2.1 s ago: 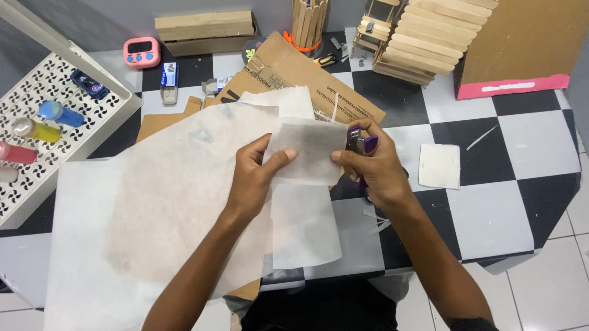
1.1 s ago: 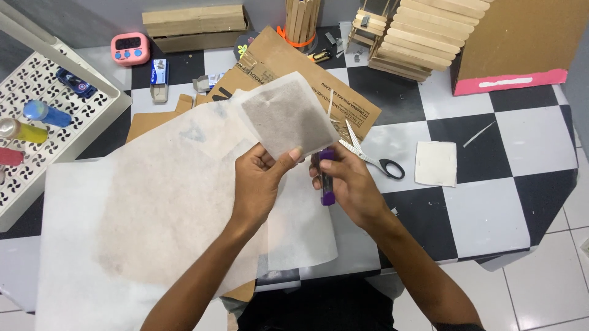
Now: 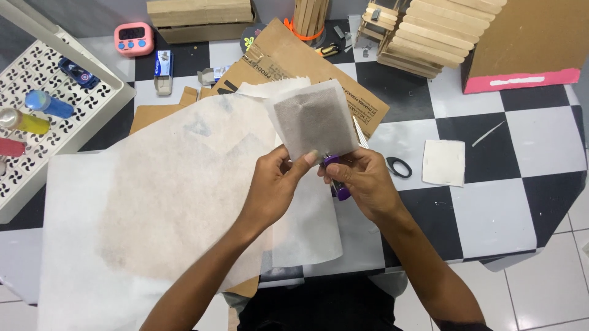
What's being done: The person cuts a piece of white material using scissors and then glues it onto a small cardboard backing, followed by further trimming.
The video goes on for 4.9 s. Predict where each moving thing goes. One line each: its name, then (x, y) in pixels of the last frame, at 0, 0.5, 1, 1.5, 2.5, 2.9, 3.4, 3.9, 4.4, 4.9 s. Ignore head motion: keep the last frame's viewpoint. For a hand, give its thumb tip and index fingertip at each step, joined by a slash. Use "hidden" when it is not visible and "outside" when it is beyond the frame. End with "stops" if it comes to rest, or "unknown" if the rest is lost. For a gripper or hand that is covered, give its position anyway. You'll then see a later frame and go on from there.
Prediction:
cardboard square covered in white fabric: (315, 120) (316, 120) (322, 125) (310, 115) (297, 110) (286, 120) (280, 121) (293, 131) (302, 137) (302, 138)
purple stapler: (336, 177) (337, 177) (339, 178) (330, 179) (332, 160) (322, 171) (310, 186) (315, 183) (321, 187) (318, 189)
left hand: (308, 159)/(311, 166) (309, 155)/(307, 165) (314, 160)/(314, 162) (305, 150)/(305, 142) (301, 143)/(300, 140) (294, 151)/(287, 156) (287, 154)/(282, 151) (285, 169)/(281, 169) (296, 167)/(293, 166) (295, 166)/(294, 169)
right hand: (327, 165)/(323, 152) (329, 164)/(323, 149) (329, 164)/(326, 153) (317, 163)/(317, 152) (305, 146)/(324, 126) (295, 157)/(312, 138) (306, 166)/(297, 160) (306, 170)/(299, 158) (308, 171)/(306, 163) (305, 173)/(305, 163)

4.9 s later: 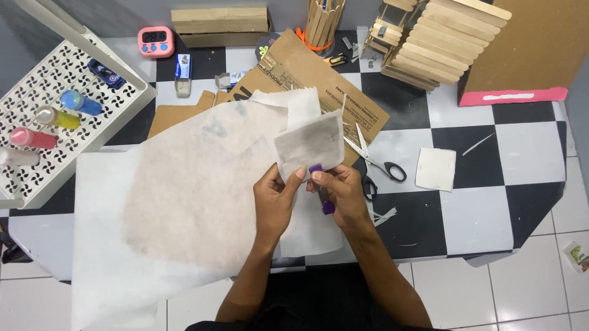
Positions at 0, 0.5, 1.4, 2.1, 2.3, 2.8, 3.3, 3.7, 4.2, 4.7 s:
cardboard square covered in white fabric: (310, 145) (291, 162) (313, 140) (295, 139) (293, 137) (301, 139) (299, 142) (299, 144) (294, 142) (271, 142)
purple stapler: (322, 189) (349, 170) (343, 170) (327, 182) (324, 178) (321, 178) (323, 181) (321, 182) (321, 181) (375, 147)
left hand: (304, 170)/(302, 171) (277, 178)/(278, 183) (319, 168)/(314, 167) (297, 163)/(296, 163) (297, 161)/(293, 161) (306, 163)/(300, 163) (306, 166)/(304, 169) (302, 168)/(301, 171) (294, 164)/(295, 170) (285, 160)/(279, 155)
right hand: (312, 175)/(312, 165) (344, 161)/(346, 139) (316, 165)/(341, 148) (328, 166)/(310, 163) (324, 160)/(309, 161) (315, 159)/(308, 158) (313, 164)/(309, 162) (310, 166)/(306, 160) (311, 164)/(304, 163) (363, 144)/(375, 130)

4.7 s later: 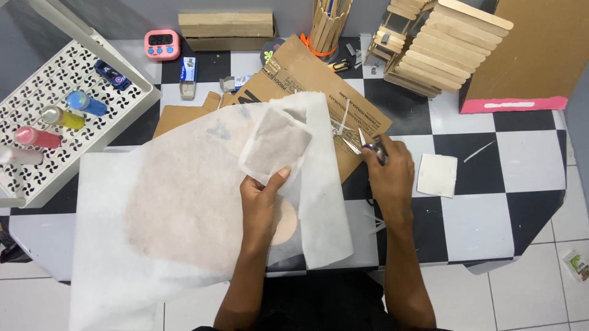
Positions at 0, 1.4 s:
purple stapler: (378, 152) (395, 151)
black-handled scissors: (363, 154) (408, 159)
left hand: (290, 164)/(283, 158) (299, 163)/(285, 141)
right hand: (367, 148)/(378, 135) (403, 180)/(421, 160)

